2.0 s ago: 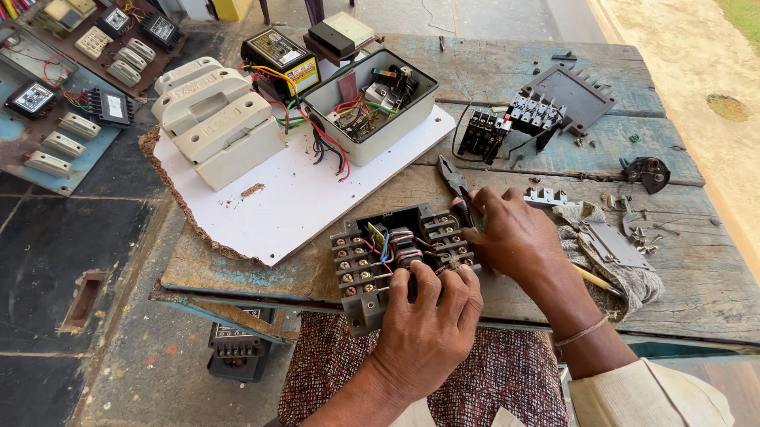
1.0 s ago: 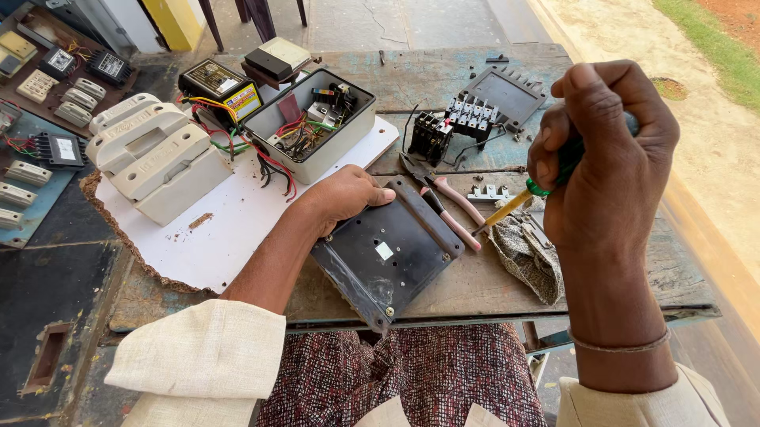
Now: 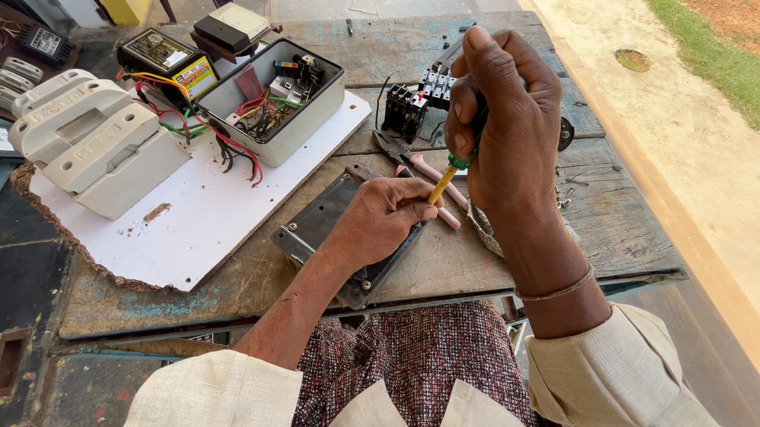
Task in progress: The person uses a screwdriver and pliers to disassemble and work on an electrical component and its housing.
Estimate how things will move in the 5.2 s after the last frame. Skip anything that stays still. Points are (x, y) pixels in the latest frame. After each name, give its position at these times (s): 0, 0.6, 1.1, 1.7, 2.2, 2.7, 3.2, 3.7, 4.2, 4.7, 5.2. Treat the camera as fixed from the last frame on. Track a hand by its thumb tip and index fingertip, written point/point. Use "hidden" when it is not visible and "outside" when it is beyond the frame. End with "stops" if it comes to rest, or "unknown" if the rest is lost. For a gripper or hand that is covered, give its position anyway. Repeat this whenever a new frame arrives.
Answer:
green-handled screwdriver: (461, 155) (447, 154) (448, 151) (440, 130) (439, 147) (439, 139) (446, 139) (456, 148) (449, 150) (447, 153) (447, 143)
left hand: (436, 211)/(441, 202) (431, 207)/(442, 198) (436, 204)/(438, 205) (435, 205)/(442, 199) (433, 210)/(437, 207) (439, 204)/(433, 198) (442, 200)/(437, 194) (441, 194)/(443, 187) (443, 196)/(430, 194) (439, 191)/(439, 179) (434, 192)/(441, 180)
right hand: (484, 42)/(465, 81) (485, 52)/(455, 102) (491, 52)/(457, 97) (455, 54)/(460, 127) (482, 44)/(440, 123) (480, 56)/(436, 122) (483, 29)/(440, 103) (503, 38)/(438, 103) (472, 62)/(437, 118) (469, 33)/(428, 106) (483, 25)/(423, 93)

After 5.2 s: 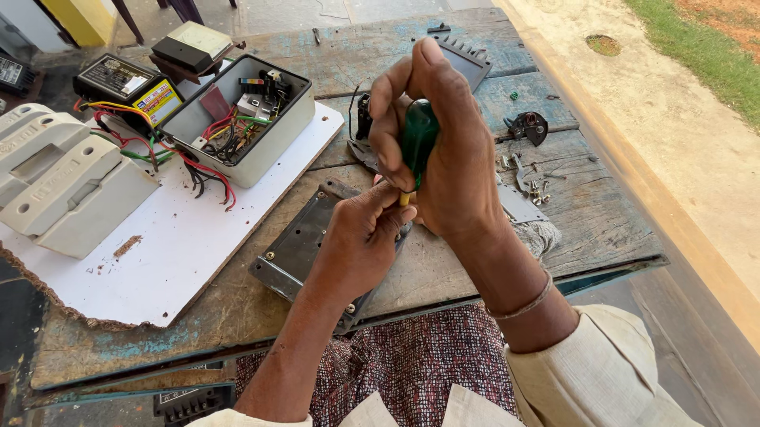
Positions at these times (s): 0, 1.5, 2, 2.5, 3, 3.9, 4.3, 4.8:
green-handled screwdriver: (413, 164) (380, 162) (415, 171) (404, 173) (555, 120) (690, 148) (684, 148) (478, 92)
black electrical unit with screw terminals: (327, 254) (304, 260) (316, 257) (320, 257) (333, 250) (377, 246) stops
left hand: (412, 205)/(417, 193) (406, 200)/(395, 203) (399, 248)/(391, 233) (400, 246)/(390, 226) (413, 224)/(405, 215) (508, 175)/(512, 176) (504, 155)/(517, 151) (432, 163)/(443, 158)
right hand: (436, 46)/(385, 115) (378, 191)/(387, 144) (385, 196)/(391, 161) (387, 204)/(391, 167) (506, 144)/(526, 117) (637, 158)/(661, 141) (634, 158)/(655, 140) (448, 117)/(456, 91)

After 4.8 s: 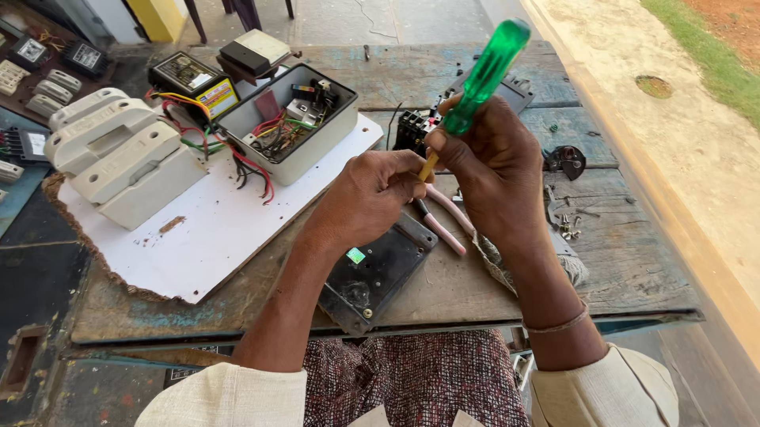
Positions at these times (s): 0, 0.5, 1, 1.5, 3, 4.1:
green-handled screwdriver: (463, 113) (312, 128) (308, 129) (309, 131) (290, 145) (291, 122)
black electrical unit with screw terminals: (362, 261) (310, 270) (311, 267) (309, 268) (302, 255) (317, 254)
left hand: (421, 178)/(433, 174) (324, 188)/(329, 180) (320, 187)/(327, 187) (322, 187)/(327, 178) (321, 185)/(322, 177) (330, 178)/(326, 173)
right hand: (434, 135)/(443, 111) (294, 152)/(307, 133) (289, 153)/(319, 141) (291, 159)/(309, 140) (288, 53)/(297, 113) (280, 7)/(267, 85)

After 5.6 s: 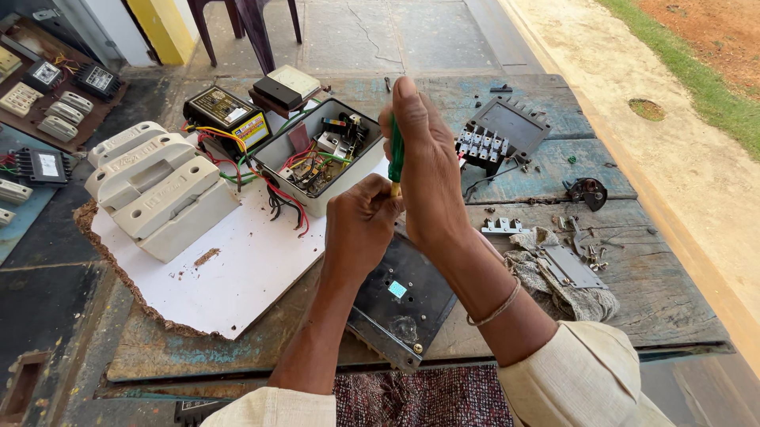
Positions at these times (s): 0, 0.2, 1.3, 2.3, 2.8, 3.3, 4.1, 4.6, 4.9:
green-handled screwdriver: (395, 166) (401, 167) (396, 148) (385, 154) (526, 142) (697, 195) (475, 248) (478, 243) (513, 233)
black electrical unit with screw terminals: (397, 294) (394, 295) (391, 291) (388, 290) (394, 292) (387, 288) (394, 293) (392, 293) (401, 265)
left hand: (400, 201)/(399, 201) (397, 201)/(400, 202) (383, 239)/(378, 232) (386, 234)/(376, 230) (401, 231)/(391, 225) (570, 240)/(575, 236) (349, 299)/(319, 302) (362, 312)/(327, 301) (344, 302)/(326, 280)
right hand: (408, 89)/(383, 136) (422, 79)/(380, 134) (384, 176)/(384, 144) (375, 189)/(381, 175) (497, 176)/(492, 157) (690, 217)/(672, 210) (470, 268)/(470, 233) (465, 264)/(464, 257) (488, 254)/(489, 239)

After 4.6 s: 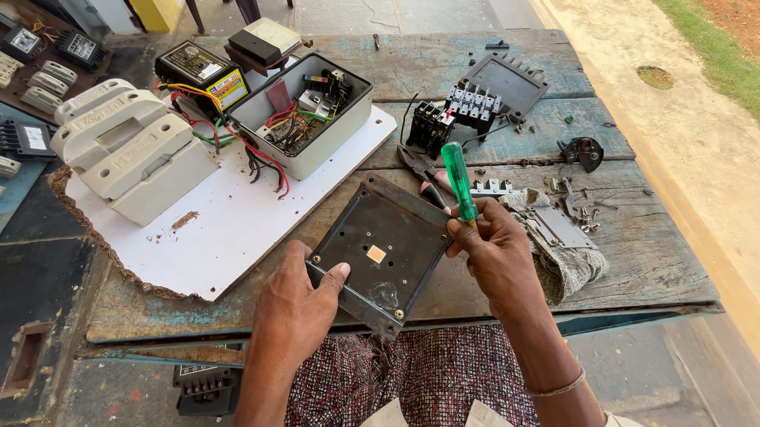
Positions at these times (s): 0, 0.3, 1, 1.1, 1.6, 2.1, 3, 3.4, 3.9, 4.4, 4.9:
green-handled screwdriver: (464, 202) (496, 186) (462, 247) (460, 250) (470, 184) (379, 142) (362, 154) (365, 157) (362, 145) (372, 153) (364, 152)
black electrical unit with screw terminals: (378, 254) (384, 224) (389, 267) (387, 271) (387, 271) (394, 277) stops
left hand: (344, 270)/(311, 261) (324, 258)/(306, 236) (326, 292)/(317, 249) (324, 292)/(315, 248) (334, 296)/(332, 254) (376, 200)/(383, 188) (376, 209)/(377, 204) (362, 226)/(385, 206) (357, 223)/(383, 206) (373, 190)/(387, 176) (380, 181)/(376, 190)
right hand: (450, 223)/(451, 217) (471, 208)/(473, 193) (464, 264)/(465, 250) (466, 269)/(465, 252) (455, 214)/(455, 196) (393, 86)/(370, 132) (364, 69)/(347, 108) (382, 65)/(364, 124) (371, 55)/(369, 132) (389, 57)/(364, 116) (363, 56)/(356, 106)

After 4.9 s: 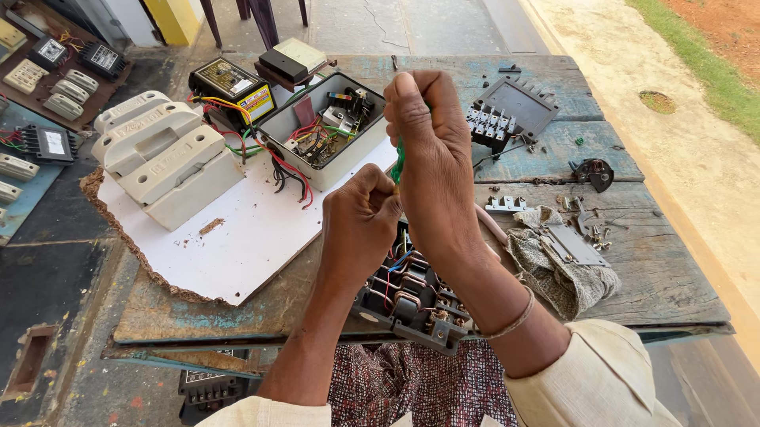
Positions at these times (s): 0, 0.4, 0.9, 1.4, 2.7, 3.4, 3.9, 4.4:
green-handled screwdriver: (398, 166) (394, 168) (395, 167) (398, 179) (379, 192) (384, 180) (399, 176) (384, 181)
left hand: (400, 193)/(395, 201) (400, 200)/(407, 192) (402, 204)/(399, 198) (392, 213)/(392, 205) (369, 236)/(390, 227) (388, 212)/(399, 204) (387, 207)/(397, 205) (392, 210)/(389, 211)
right hand: (406, 80)/(389, 123) (402, 85)/(380, 131) (403, 75)/(386, 140) (407, 61)/(400, 128) (386, 87)/(386, 155) (401, 65)/(356, 141) (439, 76)/(382, 144) (434, 82)/(371, 136)

